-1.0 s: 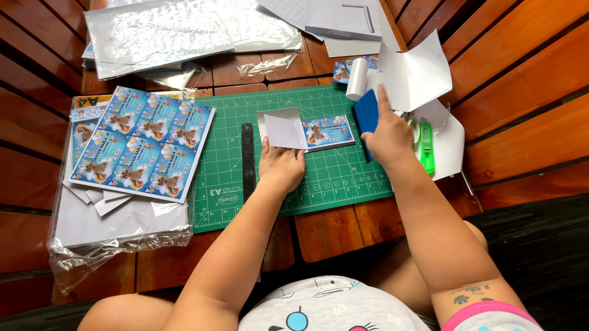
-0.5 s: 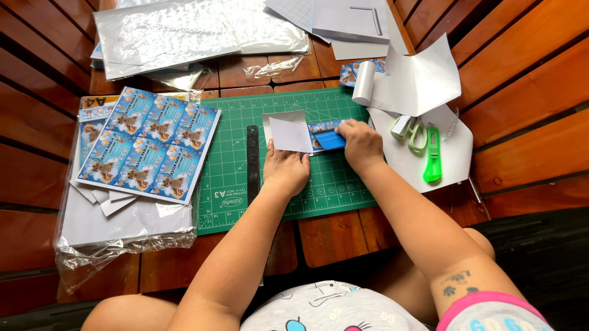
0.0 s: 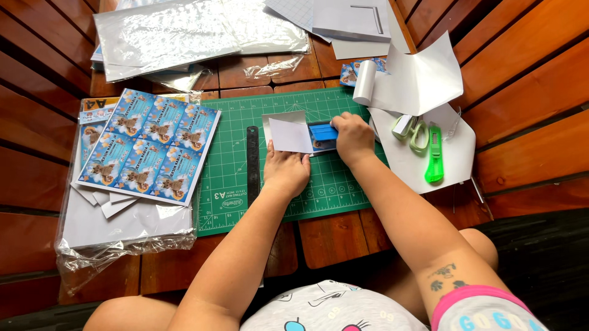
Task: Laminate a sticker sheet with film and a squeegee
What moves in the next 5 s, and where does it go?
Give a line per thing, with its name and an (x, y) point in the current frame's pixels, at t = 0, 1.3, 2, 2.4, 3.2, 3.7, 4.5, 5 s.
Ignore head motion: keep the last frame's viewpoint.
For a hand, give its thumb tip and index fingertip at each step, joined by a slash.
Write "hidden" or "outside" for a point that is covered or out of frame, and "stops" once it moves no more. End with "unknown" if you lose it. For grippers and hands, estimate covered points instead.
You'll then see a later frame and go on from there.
blue squeegee: (327, 132) (336, 156) (329, 143) (326, 131) (336, 151) (325, 131) (330, 139) (327, 138)
right hand: (340, 124)/(334, 128) (348, 147)/(344, 156) (343, 134)/(338, 143) (338, 122)/(336, 131) (347, 145)/(344, 153) (337, 120)/(333, 129) (341, 132)/(340, 139) (337, 130)/(337, 138)

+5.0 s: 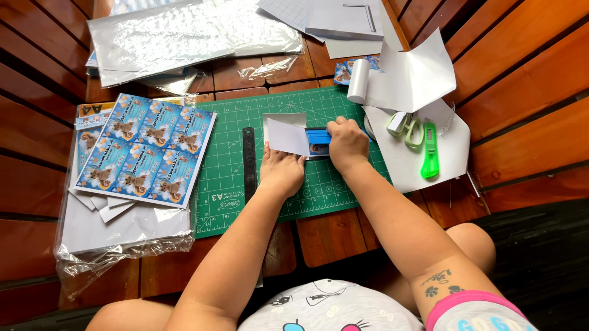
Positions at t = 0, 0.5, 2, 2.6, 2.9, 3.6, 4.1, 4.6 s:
blue squeegee: (322, 137) (324, 152) (317, 124) (315, 123) (314, 122) (316, 115) (368, 150) (362, 159)
blue sticker card with laminating film and white backing: (306, 138) (307, 138) (300, 137) (298, 138) (297, 138) (300, 138) (296, 122) (295, 123)
left hand: (309, 157)/(297, 151) (308, 156)/(297, 151) (293, 161)/(292, 155) (293, 160)/(291, 154) (295, 159)/(292, 154) (297, 159)/(292, 153) (287, 142)/(285, 142) (270, 220)/(262, 194)
right hand: (332, 129)/(332, 137) (335, 144)/(335, 153) (316, 130)/(334, 103) (313, 128)/(332, 102) (311, 128)/(332, 101) (313, 115)/(333, 93) (374, 149)/(386, 125) (358, 165)/(369, 148)

